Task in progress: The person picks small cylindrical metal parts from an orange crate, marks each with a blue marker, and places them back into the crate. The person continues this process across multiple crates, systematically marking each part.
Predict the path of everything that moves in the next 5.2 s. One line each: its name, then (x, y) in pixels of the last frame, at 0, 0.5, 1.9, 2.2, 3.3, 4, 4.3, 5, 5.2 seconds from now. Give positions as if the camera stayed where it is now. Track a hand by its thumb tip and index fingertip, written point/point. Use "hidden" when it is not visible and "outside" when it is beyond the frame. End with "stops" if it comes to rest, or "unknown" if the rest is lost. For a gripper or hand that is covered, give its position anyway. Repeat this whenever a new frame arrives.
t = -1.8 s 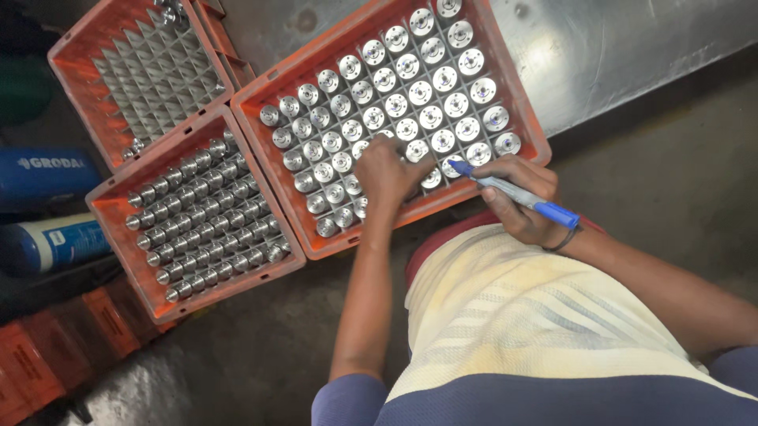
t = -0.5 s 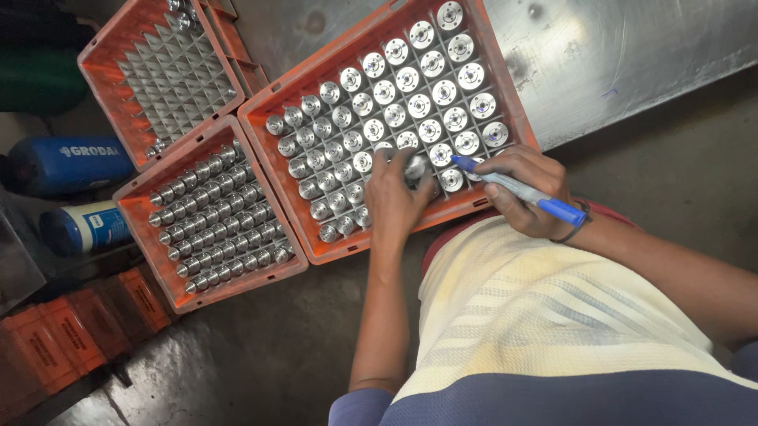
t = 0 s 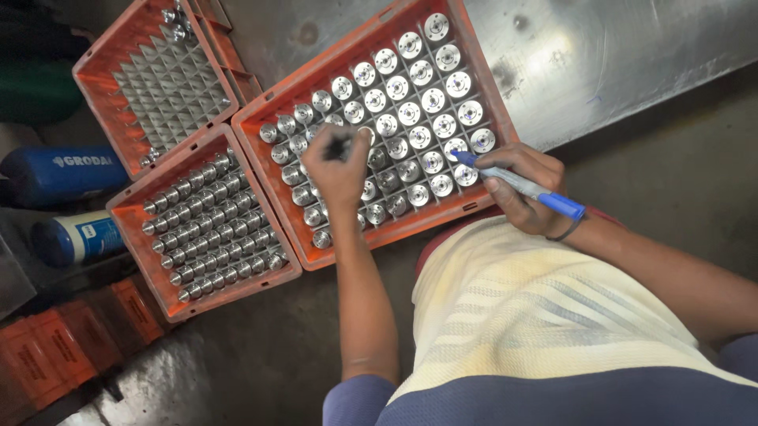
blue marker: (519, 185) (521, 191) (518, 191) (513, 206) (518, 201) (482, 219) (482, 222) (497, 209) (497, 207)
cylindrical metal part: (342, 147) (405, 162) (386, 179) stops
cylindrical metal part: (418, 195) (418, 195) (418, 192) (413, 178) (417, 193) stops
cylindrical metal part: (397, 205) (397, 205) hidden hidden hidden (410, 178) (409, 181) (395, 203) (395, 203)
left hand: (382, 139)/(375, 143) (412, 166)/(399, 146) (455, 197)/(424, 189) (405, 174)/(412, 152) (405, 181)/(404, 176) (385, 159)/(414, 155) (396, 159)/(408, 152) (399, 201)/(382, 198) (401, 207)/(381, 199)
right hand: (488, 176)/(483, 162) (484, 187)/(479, 172) (487, 184)/(482, 171) (480, 198)/(476, 186) (487, 195)/(483, 181) (453, 221)/(447, 209) (455, 219)/(450, 206) (463, 206)/(460, 191) (464, 203)/(460, 189)

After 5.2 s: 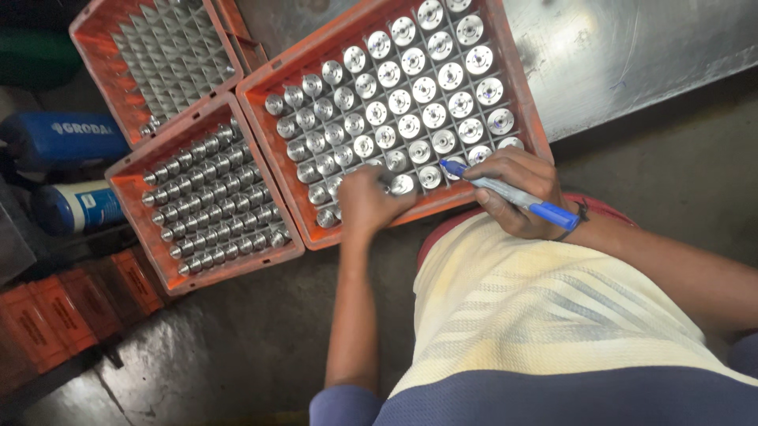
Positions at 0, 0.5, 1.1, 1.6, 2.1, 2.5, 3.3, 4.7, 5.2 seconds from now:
blue marker: (510, 194) (472, 229) (486, 204) (481, 205) (455, 225) (447, 232) (459, 204) (443, 209) (450, 202)
cylindrical metal part: (384, 180) (408, 167) (398, 189) (380, 194) hidden hidden (387, 190) stops
cylindrical metal part: (362, 202) (362, 202) hidden hidden (385, 180) (379, 186) (367, 197) stops
cylindrical metal part: (344, 210) (344, 210) (344, 210) (344, 210) (344, 210) (347, 205) (353, 197) (363, 203) (346, 208)
left hand: (408, 190)/(388, 181) (381, 148)/(403, 142) (388, 173)/(393, 172) (388, 197)/(369, 185) (366, 162)/(382, 154) (371, 169)/(383, 159) (385, 200)/(361, 192) (354, 198)/(347, 184) (353, 208)/(323, 184)
right hand: (476, 188)/(472, 174) (451, 216)/(443, 207) (453, 200)/(449, 186) (448, 201)/(444, 186) (427, 229)/(420, 219) (424, 230)/(418, 219) (431, 200)/(426, 187) (416, 207)/(410, 196) (422, 198)/(416, 187)

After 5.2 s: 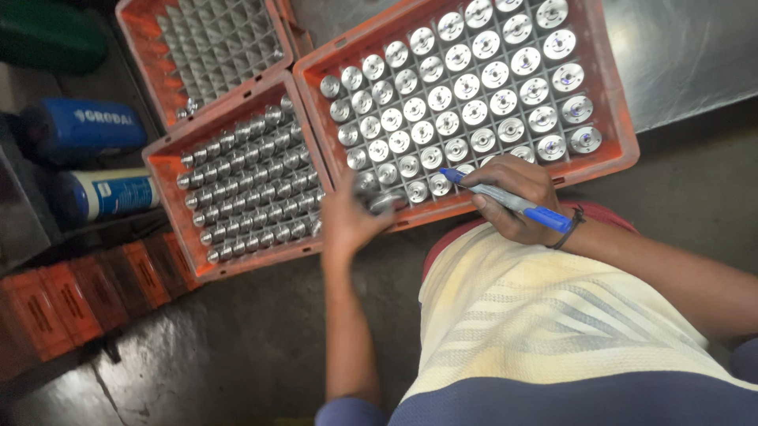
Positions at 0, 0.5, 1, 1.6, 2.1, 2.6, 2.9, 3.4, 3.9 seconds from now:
blue marker: (506, 199) (470, 238) (470, 229) (486, 205) (470, 235) (480, 224) (484, 215) (494, 205) (471, 210)
cylindrical metal part: hidden (410, 177) (394, 198) (375, 204) stops
cylindrical metal part: (364, 182) (364, 182) (366, 182) (367, 182) (396, 181) (405, 190) (367, 193) hidden hidden
cylindrical metal part: (356, 159) (356, 159) (356, 159) (356, 159) (356, 159) (356, 159) (356, 159) (357, 157) (402, 174)
left hand: (392, 204)/(363, 178) (385, 169)/(391, 153) (382, 175)/(389, 162) (386, 209)/(373, 188) (371, 168)/(388, 156) (399, 176)/(400, 157) (381, 191)/(363, 179) (374, 170)/(347, 153) (377, 157)/(398, 143)
right hand: (475, 193)/(469, 182) (449, 227)/(442, 216) (448, 230)/(440, 218) (459, 206)/(452, 193) (447, 233)/(440, 220) (451, 231)/(444, 220) (456, 216)/(448, 204) (466, 204)/(458, 193) (446, 214)/(440, 203)

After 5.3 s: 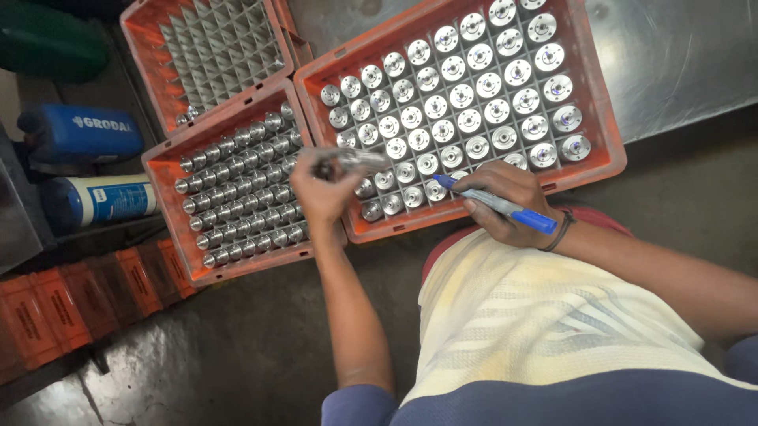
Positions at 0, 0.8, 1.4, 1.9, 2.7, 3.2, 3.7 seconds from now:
blue marker: (495, 202) (483, 224) (498, 203) (485, 227) (507, 199) (498, 219) (498, 222)
cylindrical metal part: (355, 161) (413, 176) (392, 166) (375, 157) stops
cylindrical metal part: hidden hidden (383, 151) (427, 163) (392, 147) stops
cylindrical metal part: hidden hidden hidden hidden hidden (402, 143) (437, 164)
left hand: (368, 159)/(353, 145) (402, 161)/(405, 151) (407, 156)/(380, 142) (405, 146)/(422, 136) (409, 157)/(385, 137) (387, 132)/(403, 123) (434, 146)/(435, 140)
right hand: (464, 202)/(457, 192) (459, 217)/(453, 207) (472, 200)/(467, 187) (463, 213)/(460, 204) (481, 196)/(475, 183) (477, 208)/(469, 195) (477, 215)/(472, 202)

